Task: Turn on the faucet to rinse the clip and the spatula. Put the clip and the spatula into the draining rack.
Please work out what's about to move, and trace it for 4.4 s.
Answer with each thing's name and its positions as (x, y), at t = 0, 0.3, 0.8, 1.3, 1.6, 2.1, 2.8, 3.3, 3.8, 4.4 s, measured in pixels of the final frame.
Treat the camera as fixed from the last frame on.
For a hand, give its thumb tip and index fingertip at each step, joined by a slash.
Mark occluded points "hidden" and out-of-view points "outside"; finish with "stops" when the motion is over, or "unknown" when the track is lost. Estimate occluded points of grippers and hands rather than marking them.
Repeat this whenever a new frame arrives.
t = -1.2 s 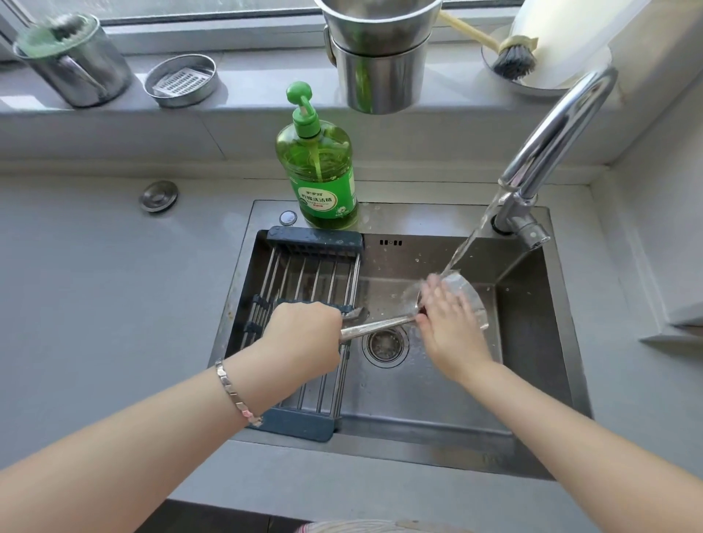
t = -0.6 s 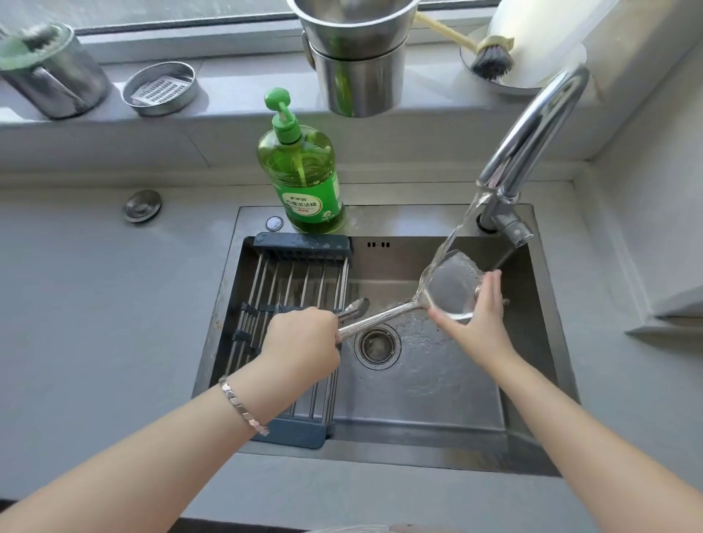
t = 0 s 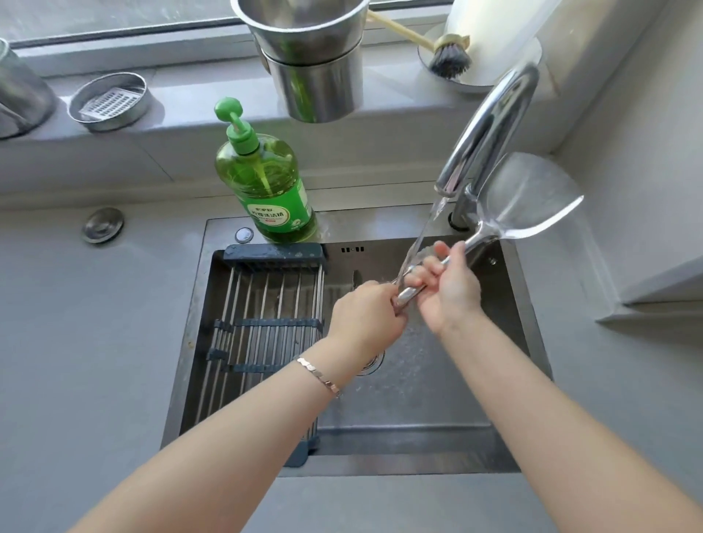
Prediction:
steel spatula with purple handle: (450, 259) (470, 266) (504, 259) (407, 314) (389, 345) (420, 315) (353, 303) (411, 299) (406, 304) (390, 322)
metal tongs (clip): (357, 282) (365, 256) (369, 291) (373, 325) (370, 319) (365, 309) (356, 294) (385, 288) (411, 282) (372, 300)
left hand: (403, 302)/(398, 301) (429, 288)/(393, 299) (390, 315)/(374, 318) (387, 363)/(386, 336) (413, 291)/(410, 295) (426, 261)/(426, 258) (349, 313)/(340, 305) (396, 297)/(390, 299) (397, 306)/(387, 309) (393, 331)/(391, 330)
right hand: (460, 240)/(436, 246) (506, 252)/(480, 252) (549, 244)/(512, 239) (411, 296)/(411, 283) (402, 296)/(398, 292) (448, 311)/(438, 305) (446, 329)/(433, 323) (467, 336)/(454, 332) (486, 249)/(476, 235) (402, 317)/(400, 341)

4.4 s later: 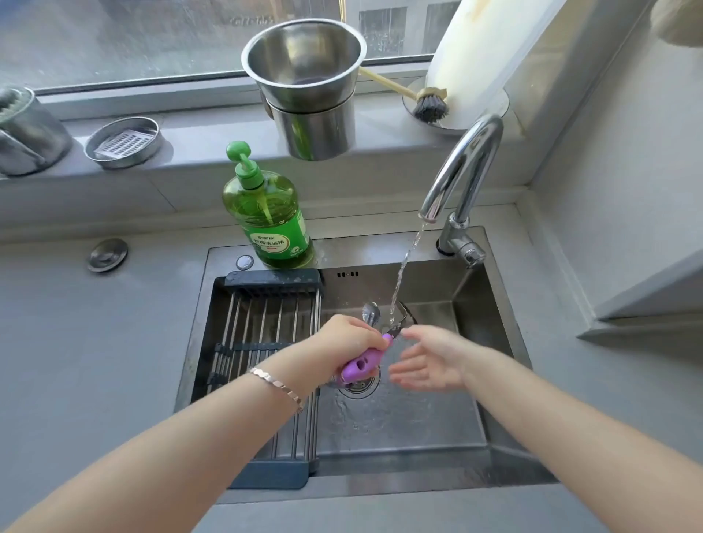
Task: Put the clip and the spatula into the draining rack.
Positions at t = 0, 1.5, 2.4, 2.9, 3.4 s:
steel spatula with purple handle: (386, 339) (366, 387) (333, 368) (277, 376) (270, 383)
metal tongs (clip): (369, 319) (242, 344) (244, 369) (251, 400) (244, 404)
left hand: (389, 346)/(387, 346) (238, 383)/(256, 350) (255, 383)/(263, 369) (231, 389)/(238, 379) (222, 394)/(230, 387)
right hand: (397, 335)/(396, 359) (366, 419)/(369, 424) (325, 390)/(334, 363) (275, 393)/(272, 394) (258, 398)/(287, 388)

